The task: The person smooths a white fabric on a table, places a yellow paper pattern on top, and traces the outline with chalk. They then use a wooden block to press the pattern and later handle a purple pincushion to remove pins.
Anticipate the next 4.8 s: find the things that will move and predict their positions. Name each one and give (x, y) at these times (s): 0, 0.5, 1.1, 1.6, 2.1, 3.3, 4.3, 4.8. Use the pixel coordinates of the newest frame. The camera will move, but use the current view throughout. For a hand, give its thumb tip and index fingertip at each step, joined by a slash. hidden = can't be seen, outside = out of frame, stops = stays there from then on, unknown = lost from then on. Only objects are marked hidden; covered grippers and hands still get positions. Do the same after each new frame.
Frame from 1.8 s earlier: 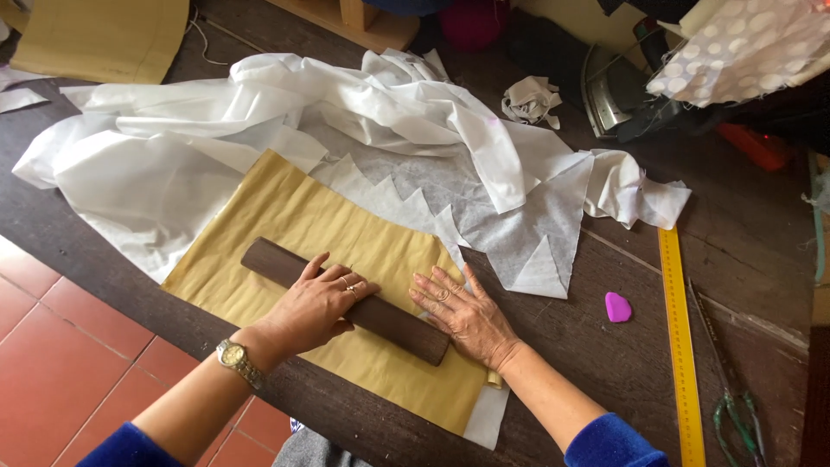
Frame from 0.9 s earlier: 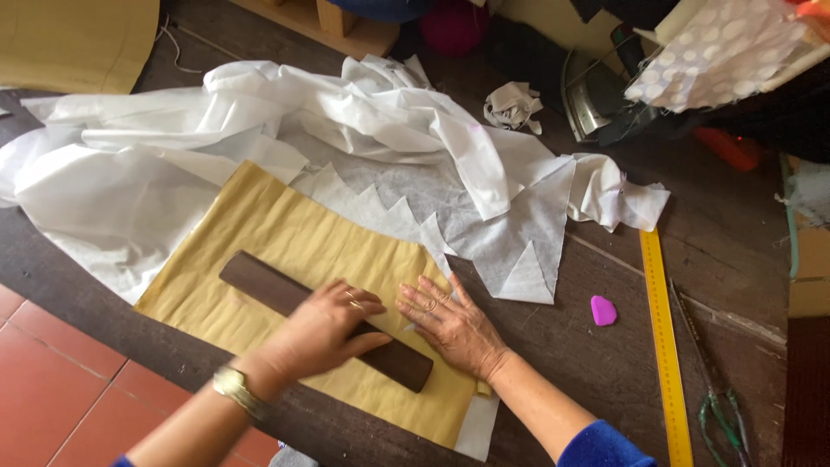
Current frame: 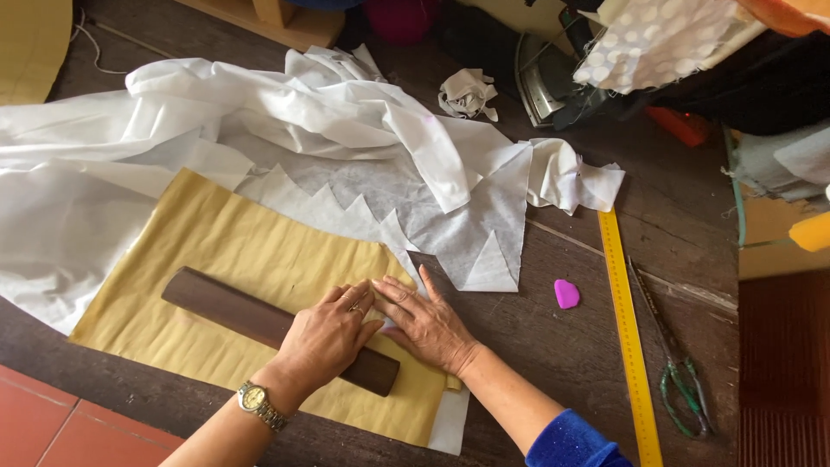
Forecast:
purple tailor's chalk: (565, 293) (565, 293) (567, 293) (544, 274) (365, 229) (364, 232) (376, 235) (378, 234)
left hand: (384, 324)/(375, 290) (363, 319)/(376, 287) (352, 308)/(376, 286) (345, 300)/(378, 262) (351, 303)/(385, 257) (357, 304)/(390, 257) (364, 300)/(385, 267) (365, 300)/(385, 268)
right hand: (378, 329)/(370, 293) (380, 330)/(378, 283) (568, 296)/(586, 289) (538, 278)/(551, 265) (369, 231)/(371, 226) (367, 232)/(374, 231) (383, 237)/(385, 234) (386, 236)/(386, 233)

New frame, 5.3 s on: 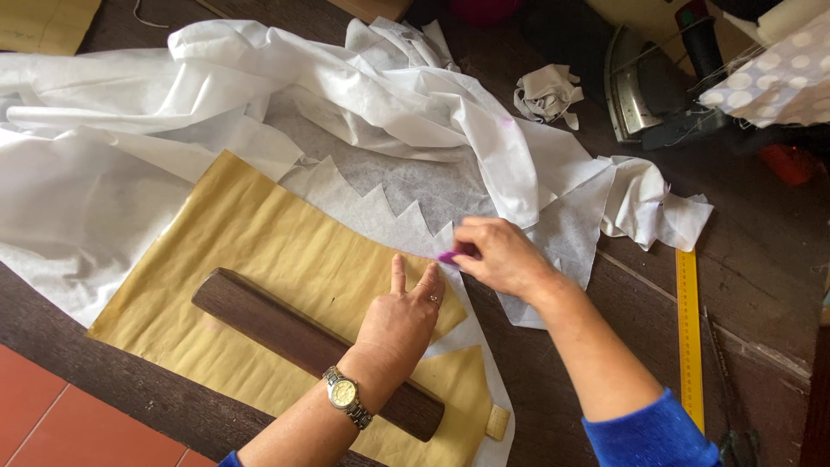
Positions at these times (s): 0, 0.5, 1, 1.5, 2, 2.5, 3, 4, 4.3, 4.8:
purple tailor's chalk: (450, 257) (480, 270) (431, 295) (107, 214) outside outside outside outside outside outside
left hand: (411, 321)/(436, 285) (404, 320)/(434, 287) (442, 327)/(426, 310) (98, 234)/(97, 235) outside outside outside outside outside outside
right hand: (457, 263)/(459, 258) (488, 273)/(490, 272) (446, 304)/(444, 298) (122, 232)/(136, 220) outside outside outside outside outside outside

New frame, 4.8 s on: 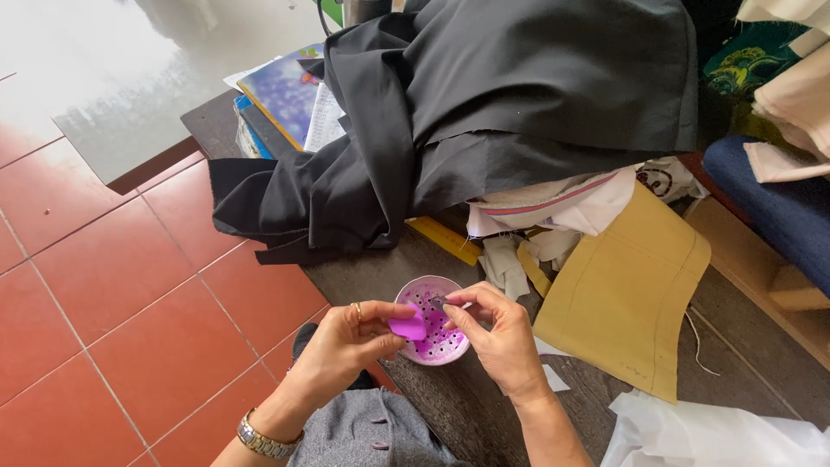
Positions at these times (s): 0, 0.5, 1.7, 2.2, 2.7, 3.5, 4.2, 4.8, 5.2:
purple tailor's chalk: (409, 324) (408, 301) (415, 298) stops
left hand: (410, 338)/(421, 314) (408, 300)/(416, 293) stops

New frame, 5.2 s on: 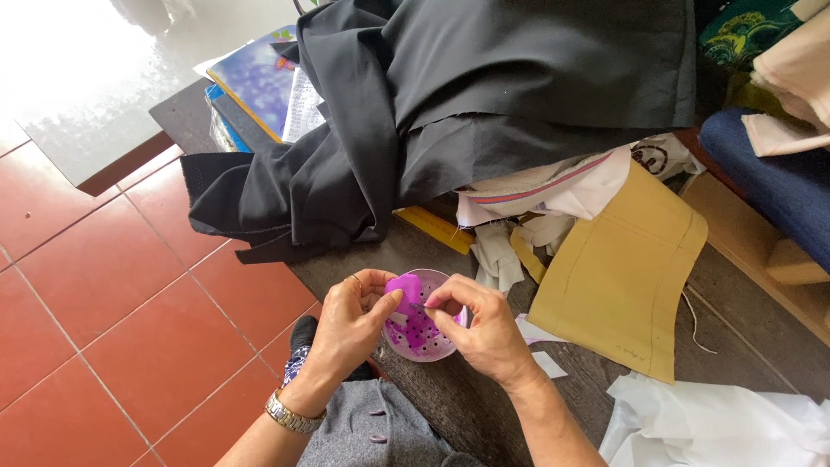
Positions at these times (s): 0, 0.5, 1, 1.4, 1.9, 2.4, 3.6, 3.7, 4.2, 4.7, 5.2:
small razor blade: (418, 307) (419, 305) (416, 317) (418, 308) (417, 320) (423, 311) (439, 310) (439, 310) (432, 284) (425, 293) (430, 286)
left hand: (402, 294)/(404, 286) (403, 295)/(402, 287) (403, 296)/(403, 287) (404, 296)/(404, 289) (403, 295)/(404, 286) (405, 294)/(410, 287) (410, 311)/(420, 304) (408, 311)/(422, 300) (406, 289)/(411, 286) (412, 294)/(412, 284) (410, 296)/(411, 287)
right hand: (428, 312)/(424, 308) (429, 309)/(423, 303) (427, 316)/(421, 311) (426, 310)/(423, 306) (429, 316)/(422, 313) (432, 317)/(431, 316) (449, 319)/(451, 318) (449, 318)/(450, 317) (438, 293)/(441, 291) (432, 302)/(434, 297) (438, 300)/(433, 293)

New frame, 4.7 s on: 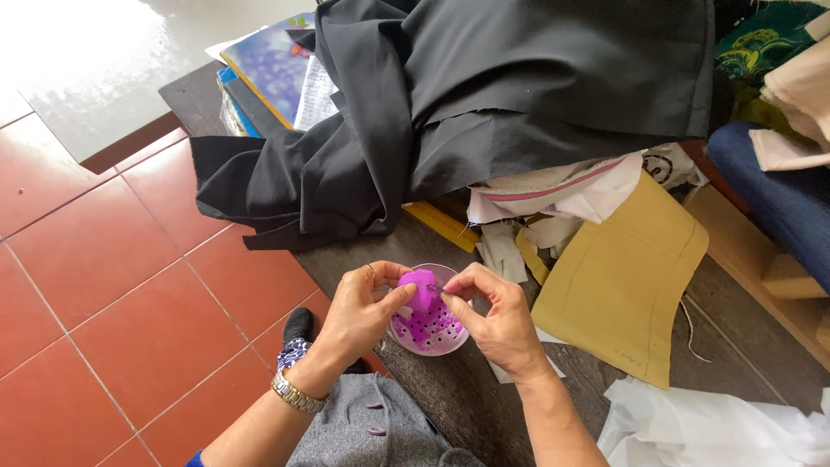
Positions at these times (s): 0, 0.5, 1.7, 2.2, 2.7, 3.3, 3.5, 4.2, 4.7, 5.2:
purple tailor's chalk: (419, 289) (420, 290) (422, 290) (420, 290) (420, 291) (418, 289) (420, 289) (422, 290) (424, 298) (426, 306)
small razor blade: (434, 288) (440, 281) (437, 285) (439, 280) (430, 310) (427, 307) (434, 299) (439, 290) (472, 277) (465, 284)
left hand: (421, 288)/(420, 279) (420, 290)/(420, 281) (421, 291)/(421, 283) (421, 291)/(420, 282) (420, 290)/(419, 280) (420, 290)/(419, 282) (419, 288)/(419, 280) (421, 290)/(421, 281) (416, 297)/(438, 277) (421, 320)/(429, 288)
right hand: (441, 297)/(444, 292) (447, 296)/(443, 289) (445, 296)/(443, 291) (446, 291)/(445, 286) (442, 313)/(436, 307) (437, 310)/(433, 305) (442, 306)/(438, 300) (446, 301)/(441, 295) (475, 292)/(478, 278) (475, 294)/(472, 280)

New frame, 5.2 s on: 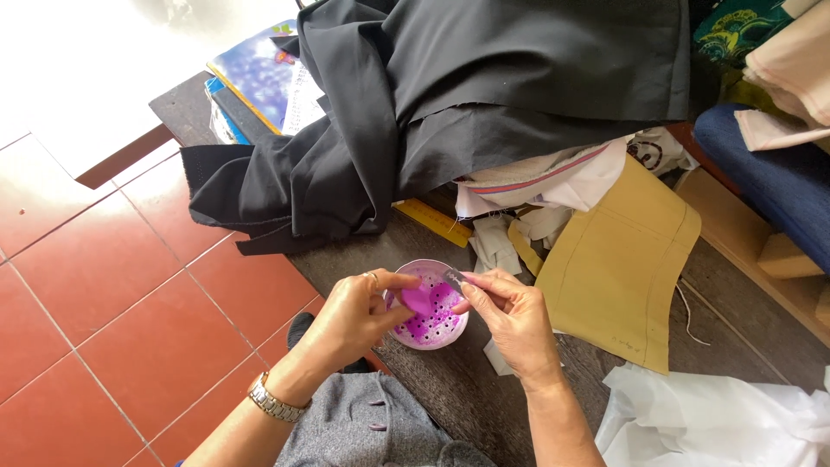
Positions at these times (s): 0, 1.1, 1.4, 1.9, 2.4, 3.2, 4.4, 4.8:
small razor blade: (454, 278) (411, 330) (412, 327) (419, 322) (416, 327) (416, 323) (431, 312) (437, 308)
left hand: (412, 315)/(419, 284) (412, 295)/(419, 287) (413, 297)/(419, 290) (414, 302)/(421, 295) stops
right hand: (464, 287)/(461, 274) (421, 336)/(420, 341) (423, 332)/(420, 338) (435, 329)/(431, 331) (433, 333)/(431, 335) (432, 327)/(429, 329) (442, 325)/(437, 326) (450, 318)/(444, 324)

